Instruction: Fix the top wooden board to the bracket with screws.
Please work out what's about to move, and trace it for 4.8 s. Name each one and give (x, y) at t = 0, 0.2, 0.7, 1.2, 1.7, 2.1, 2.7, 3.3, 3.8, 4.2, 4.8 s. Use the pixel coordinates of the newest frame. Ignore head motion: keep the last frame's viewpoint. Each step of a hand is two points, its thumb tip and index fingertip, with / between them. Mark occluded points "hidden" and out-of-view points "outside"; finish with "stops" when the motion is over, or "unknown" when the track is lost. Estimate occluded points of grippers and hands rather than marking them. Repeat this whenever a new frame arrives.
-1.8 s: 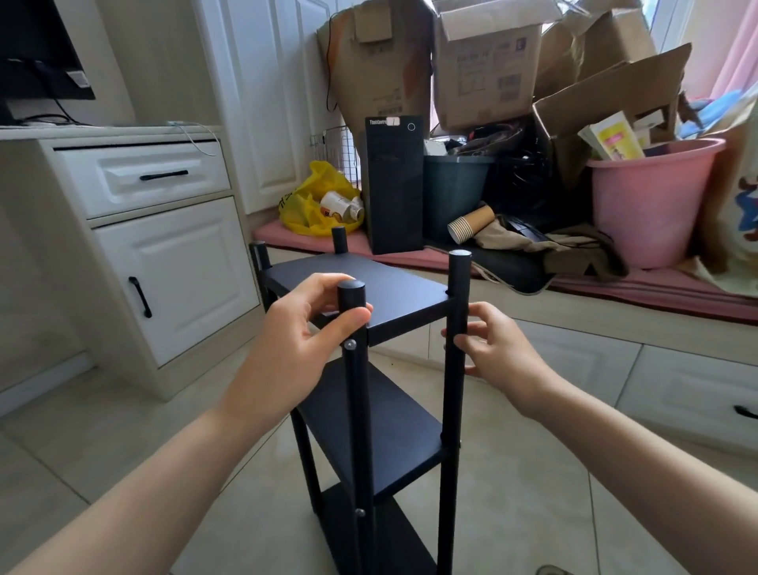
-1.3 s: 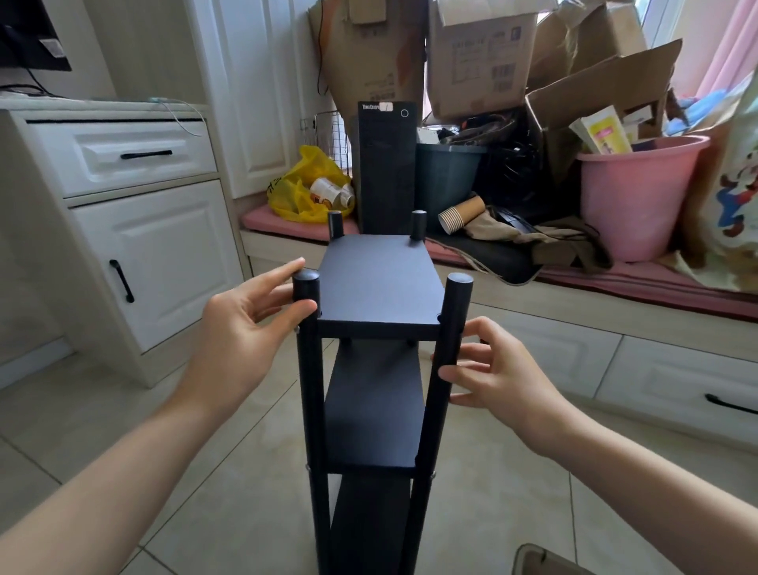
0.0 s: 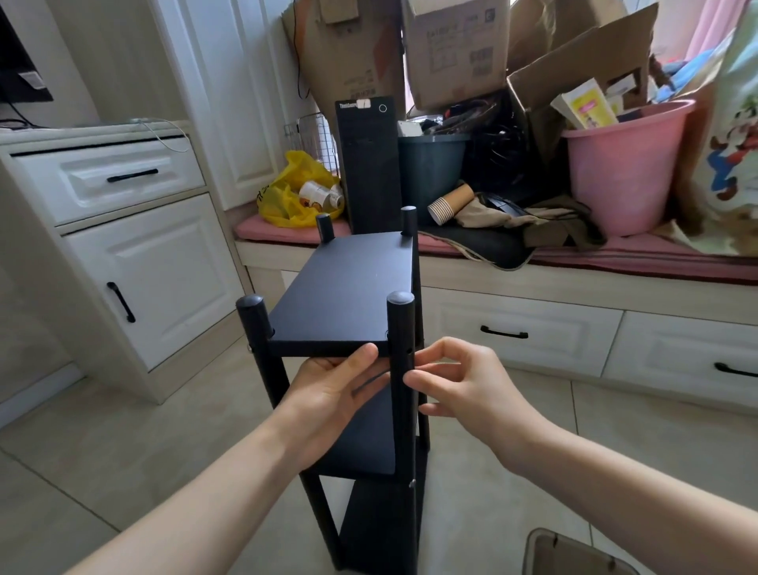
black three-tier shelf rack: (361, 421) (369, 426) (369, 417) (359, 427) (356, 427) (357, 427) (367, 433) (389, 438) (391, 446) (401, 455) (405, 449)
translucent brown plastic box: (574, 557) (574, 557) (574, 557) (574, 557) (574, 557) (574, 557) (574, 557) (574, 557) (574, 557) outside outside
left hand: (374, 341)/(393, 327) (373, 339)/(390, 326) (359, 339)/(377, 335) (368, 354)/(377, 333) (372, 358)/(378, 338) (375, 354)/(386, 340) (383, 359)/(396, 345) (424, 368)/(429, 345) (417, 375)/(423, 354) (416, 374)/(429, 361) (418, 373)/(430, 360)
right hand: (404, 374)/(407, 368) (396, 378)/(404, 369) (373, 383)/(399, 371) (365, 384)/(391, 361) (368, 384)/(393, 366) (375, 384)/(399, 373) (393, 385)/(407, 384) (492, 493)/(500, 490) outside outside outside

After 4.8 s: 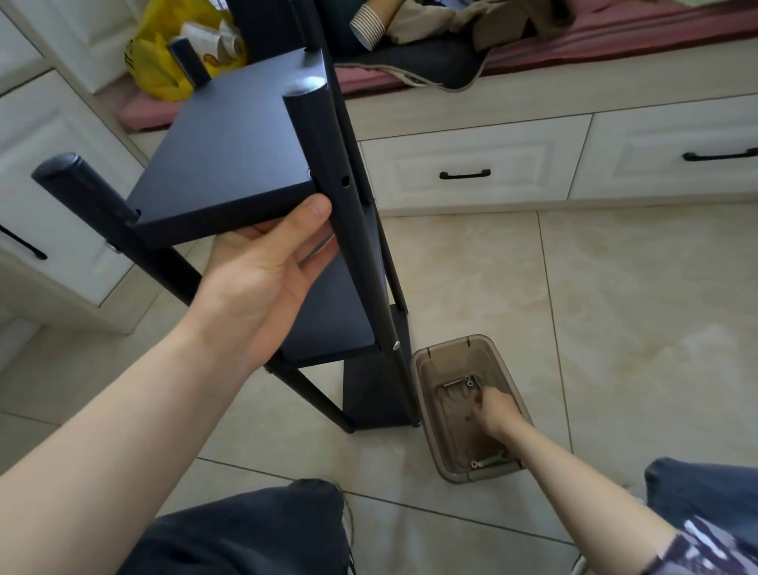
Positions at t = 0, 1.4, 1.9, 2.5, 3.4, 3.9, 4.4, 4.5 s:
black three-tier shelf rack: (326, 302) (315, 293) (299, 316) (306, 310) (303, 309) (303, 308) (309, 308) (309, 308)
silver screw: hidden hidden (392, 337) (363, 186) (343, 185) stops
left hand: (323, 208)/(333, 185) (326, 211)/(332, 183) (314, 207)/(325, 180) (311, 210)/(324, 182) (311, 201)/(326, 173) stops
right hand: (476, 406)/(478, 406) (450, 377)/(449, 377) (405, 325)/(397, 333) (383, 213)/(392, 198) (351, 200)/(356, 187) (347, 206)/(352, 188) (346, 194)/(347, 187) (344, 191)/(350, 189)

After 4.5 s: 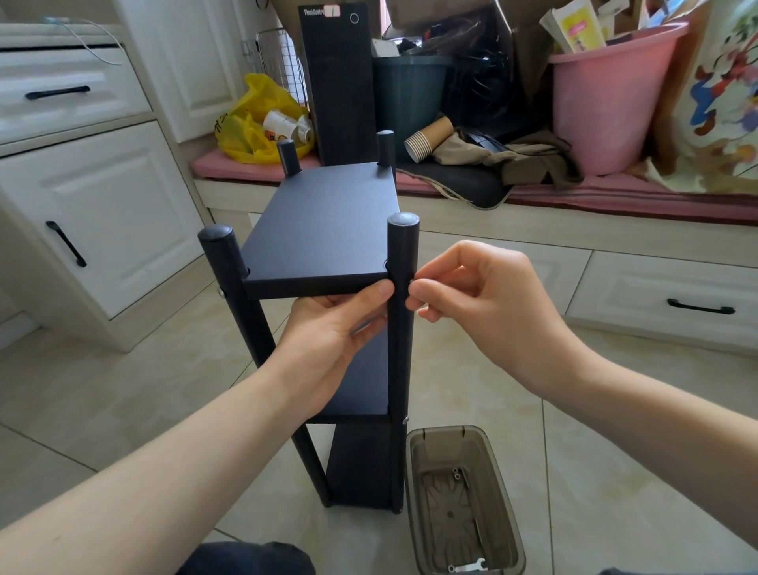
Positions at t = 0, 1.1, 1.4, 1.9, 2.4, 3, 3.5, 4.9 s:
left hand: (383, 288)/(388, 270) (386, 286)/(390, 271) (385, 286)/(389, 271) (386, 288)/(393, 275) (384, 285)/(393, 269) (383, 288)/(390, 270) (381, 288)/(388, 270) (404, 281)/(381, 243)
right hand: (413, 288)/(420, 288) (420, 289)/(424, 281) (415, 285)/(418, 282) (417, 286)/(422, 285) (416, 288)/(420, 284) (413, 285)/(410, 286) (408, 286)/(414, 283) (422, 245)/(386, 243)

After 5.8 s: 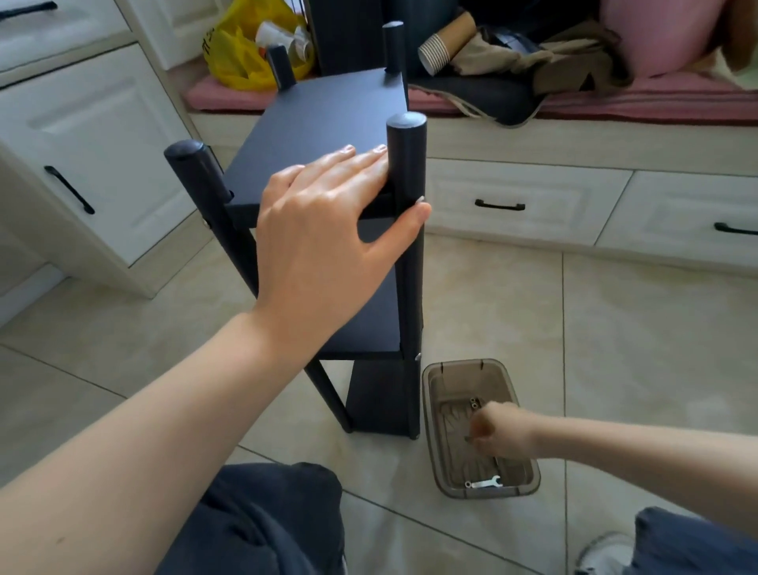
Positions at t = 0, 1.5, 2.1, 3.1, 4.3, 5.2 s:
black three-tier shelf rack: (367, 308) (371, 301) (353, 307) (232, 273) (329, 315) (330, 324)
silver screw: (420, 200) (422, 200) (419, 200) hidden (261, 391) (272, 416)
left hand: (420, 195)/(393, 161) (419, 190)/(395, 168) (419, 196)/(400, 161) (136, 175)/(153, 195) (259, 394)/(257, 385) (274, 417)/(265, 413)
right hand: (478, 438)/(474, 443) (461, 458)/(454, 455) (453, 325)/(455, 325) (281, 257)/(282, 259) (329, 349)/(330, 346) (288, 360)/(287, 357)

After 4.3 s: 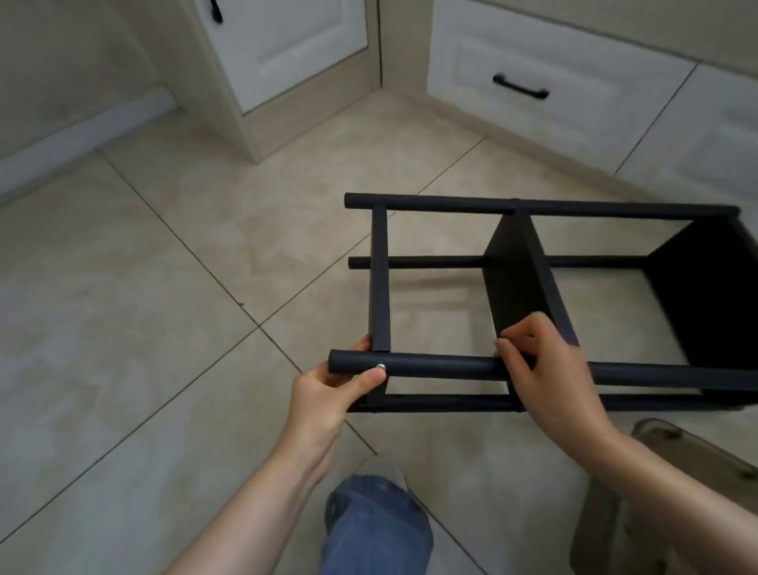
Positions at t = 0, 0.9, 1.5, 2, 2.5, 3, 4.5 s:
black three-tier shelf rack: (527, 296) (511, 305) (507, 307) (501, 307) (502, 311) (505, 313) (521, 313)
silver screw: (381, 366) (381, 402) (382, 399) (382, 403) (377, 418) (380, 423) (381, 426)
small silver nut: hidden (428, 322) hidden hidden hidden hidden (393, 406)
left hand: (384, 377)/(373, 348) (385, 406)/(372, 392) (392, 410)/(376, 397) (388, 407)/(364, 394) (383, 419)/(357, 398) (387, 417)/(389, 365) (392, 419)/(388, 369)
right hand: (498, 345)/(504, 343) (420, 326)/(419, 320) (368, 239)/(373, 243) (358, 230)/(360, 236) (347, 250)/(349, 252) (347, 257)/(350, 258) (384, 400)/(382, 398)

